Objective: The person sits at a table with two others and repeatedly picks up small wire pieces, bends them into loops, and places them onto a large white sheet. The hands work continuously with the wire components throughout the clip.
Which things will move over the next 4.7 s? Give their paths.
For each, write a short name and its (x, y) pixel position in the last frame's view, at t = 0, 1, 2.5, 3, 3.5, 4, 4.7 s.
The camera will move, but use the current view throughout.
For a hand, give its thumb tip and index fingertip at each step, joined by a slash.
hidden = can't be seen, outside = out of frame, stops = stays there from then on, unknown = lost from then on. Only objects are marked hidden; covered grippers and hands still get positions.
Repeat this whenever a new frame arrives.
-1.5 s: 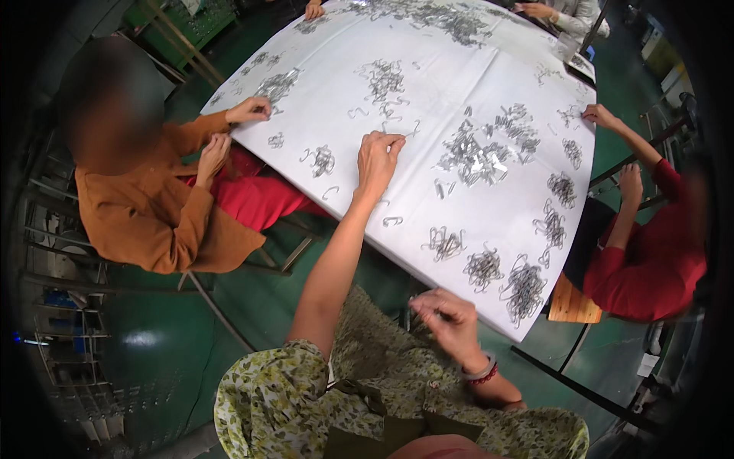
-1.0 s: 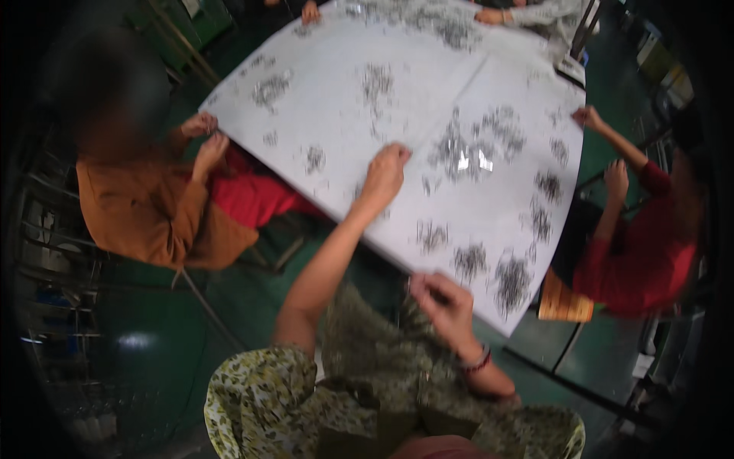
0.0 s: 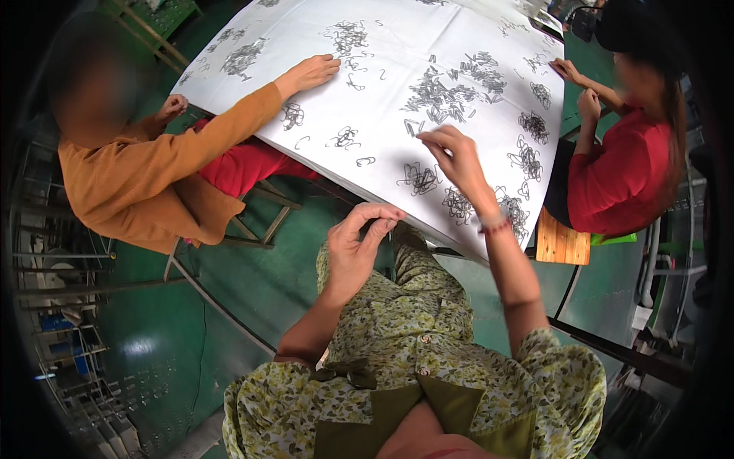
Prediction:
chain of wire hooks and metal clips: (393, 228) (388, 225) (388, 235) (385, 245) (392, 231) (398, 218) (402, 233)
wire S-hook: hidden hidden (380, 106) (367, 121) (390, 222) hidden hidden
left hand: (390, 219)/(392, 215) (378, 216)/(378, 209) (376, 111)/(373, 111) (368, 130)/(367, 132) (385, 233)/(382, 227) (389, 217)/(388, 213) (391, 231)/(392, 227)
right hand: (430, 145)/(422, 137) (400, 221)/(397, 213) (393, 239)/(388, 228) (392, 247)/(384, 238) (397, 231)/(393, 219) (437, 162)/(435, 145) (442, 137)/(437, 129)

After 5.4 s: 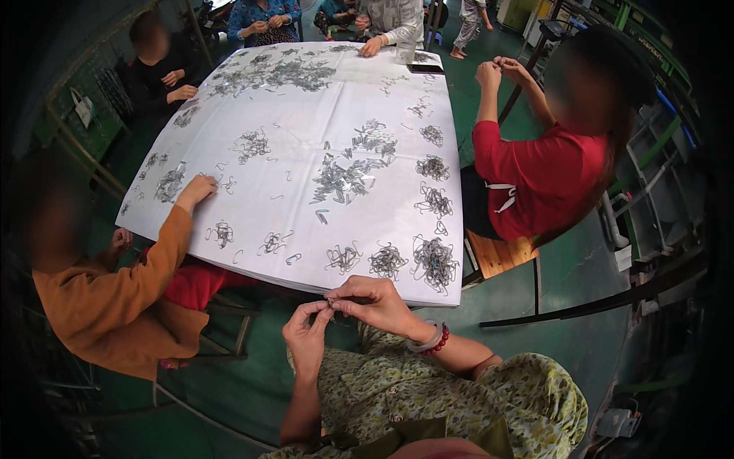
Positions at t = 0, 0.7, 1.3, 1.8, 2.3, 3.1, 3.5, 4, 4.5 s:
chain of wire hooks and metal clips: (334, 308) (333, 303) (327, 305) (329, 297) (329, 291) (330, 305) (323, 307) stops
wire S-hook: (288, 234) (288, 234) (291, 230) (325, 289) hidden hidden hidden hidden hidden
flat metal clip: hidden hidden hidden hidden hidden (348, 207) (320, 299) hidden hidden
left hand: (328, 309)/(324, 304) (322, 305)/(318, 297) (283, 234)/(283, 231) (320, 297)/(315, 292) (319, 293)/(316, 291) (314, 306)/(312, 306) (320, 308)/(317, 305) (308, 317)/(302, 307) (277, 199)/(277, 192)
right hand: (336, 307)/(329, 298) (340, 302)/(334, 294) (338, 300)/(326, 297) (335, 292)/(329, 280) (337, 285)/(331, 274) (354, 213)/(350, 212) (326, 303)/(321, 298) (323, 313)/(319, 308) (327, 322)/(320, 316)

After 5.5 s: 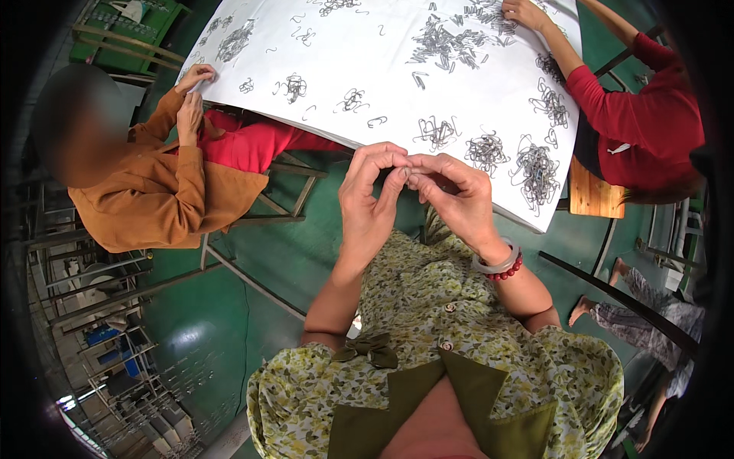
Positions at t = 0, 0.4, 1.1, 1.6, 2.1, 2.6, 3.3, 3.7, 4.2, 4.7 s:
chain of wire hooks and metal clips: (409, 177) (404, 165) (400, 167) (396, 187) (397, 174) (390, 178) (380, 185) (376, 194) (379, 178) (391, 167)
wire S-hook: (381, 30) (381, 30) (381, 30) (381, 30) (381, 30) (381, 30) (366, 74) (369, 155) hidden hidden
left hand: (406, 170)/(404, 162) (400, 171)/(399, 165) (386, 169)/(388, 161) (390, 167)/(385, 159) (389, 170)/(388, 164) (345, 67)/(354, 73) (365, 80)/(366, 79) (369, 164)/(369, 155) (372, 171)/(367, 163) (375, 166)/(378, 160)
right hand: (415, 180)/(408, 161) (416, 180)/(410, 155) (436, 81)/(430, 74) (406, 158)/(399, 148) (404, 162)/(400, 157) (389, 204)/(374, 185) (387, 183)/(377, 172) (383, 159)/(375, 143) (390, 166)/(382, 156) (409, 134)/(396, 113)

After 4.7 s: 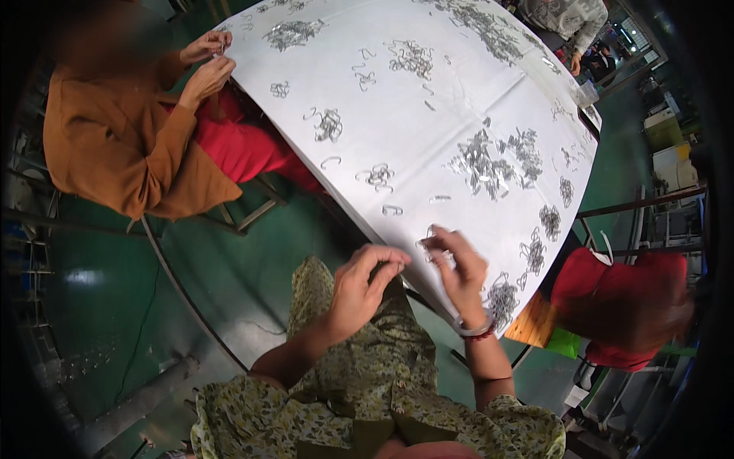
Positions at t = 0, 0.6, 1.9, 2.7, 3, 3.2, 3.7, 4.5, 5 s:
chain of wire hooks and metal clips: (405, 271) (375, 277) (411, 318) (390, 325) (388, 315) (387, 310) (384, 297) (393, 275) (336, 303)
wire S-hook: (428, 90) (428, 90) (428, 90) (428, 90) (428, 90) (430, 92) (434, 167) (401, 257) hidden
flat metal clip: (430, 106) (432, 111) (419, 325) hidden hidden hidden hidden hidden hidden
left hand: (390, 263)/(396, 259) (373, 271)/(373, 269) (402, 302)/(401, 298) (373, 281)/(379, 267) (414, 112)/(417, 108) (423, 91)/(426, 88) (429, 175)/(424, 169) (395, 263)/(391, 247) (318, 246)/(326, 229)
right hand: (431, 247)/(434, 226) (440, 122)/(435, 115) (420, 325)/(419, 318) (398, 330)/(398, 325) (395, 321)/(387, 312) (394, 311)/(387, 303) (390, 301)/(387, 292) (404, 262)/(409, 247) (409, 247)/(426, 217)

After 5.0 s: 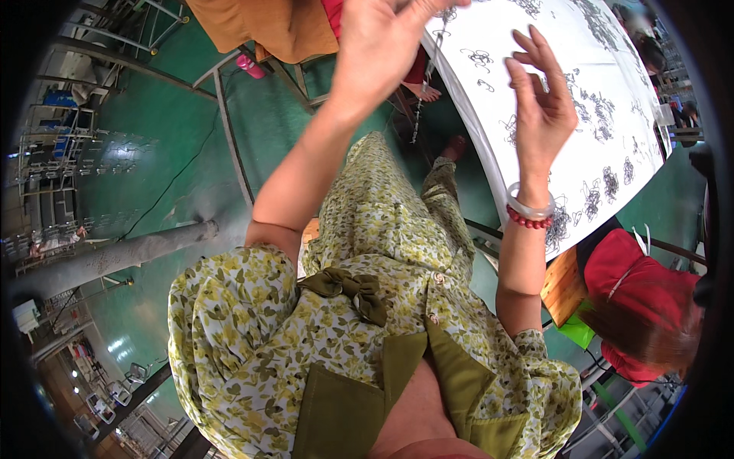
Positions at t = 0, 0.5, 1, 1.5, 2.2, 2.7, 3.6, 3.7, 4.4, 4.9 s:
chain of wire hooks and metal clips: (430, 69) (276, 59) (162, 148) (107, 204) hidden hidden hidden hidden hidden hidden
small bunch of metal clips: hidden hidden hidden hidden hidden hidden hidden hidden (568, 152) (545, 134)
wire S-hook: hidden hidden hidden hidden hidden hidden hidden hidden (514, 115) (539, 117)
right hand: (506, 62)/(527, 32) (440, 89)/(431, 80) (445, 86)/(438, 83) (446, 86)/(440, 84) (448, 89)/(439, 87) (446, 93)/(438, 89) (540, 149)/(538, 145) (546, 153)/(544, 149) (575, 156)/(569, 151) (548, 138)/(545, 132)

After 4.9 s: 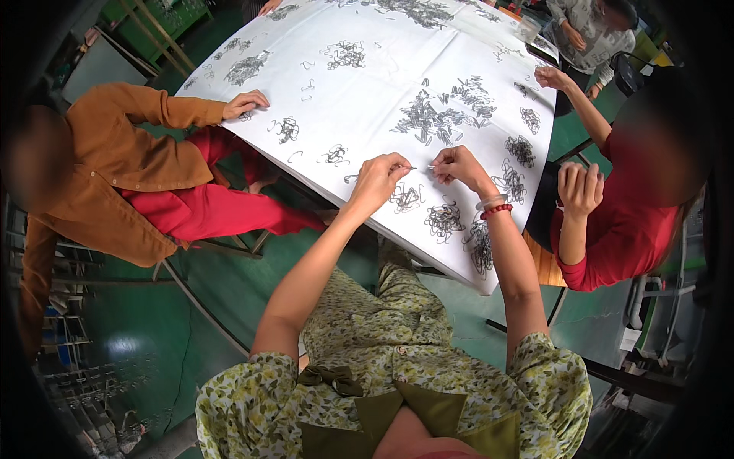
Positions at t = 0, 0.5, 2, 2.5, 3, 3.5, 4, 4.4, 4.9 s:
small bunch of metal clips: (434, 168) (433, 166) (430, 165) (435, 157) (443, 162) (424, 199) (407, 223) (397, 264) (405, 248)
wire S-hook: (412, 168) (426, 165) hidden hidden (403, 147) hidden hidden hidden hidden
left hand: (407, 170)/(406, 166) (422, 164)/(421, 161) (421, 164)/(420, 162) (416, 167)/(423, 164) (399, 146)/(396, 143) (428, 191)/(430, 183) (392, 232)/(400, 220) (391, 260)/(393, 252) (332, 238)/(332, 237)
right hand: (437, 168)/(433, 165) (437, 164)/(436, 164) (434, 163)/(436, 156) (435, 163)/(436, 155) (447, 166)/(444, 162) (437, 193)/(431, 189) (413, 224)/(403, 208) (408, 266)/(394, 241) (413, 254)/(408, 230)

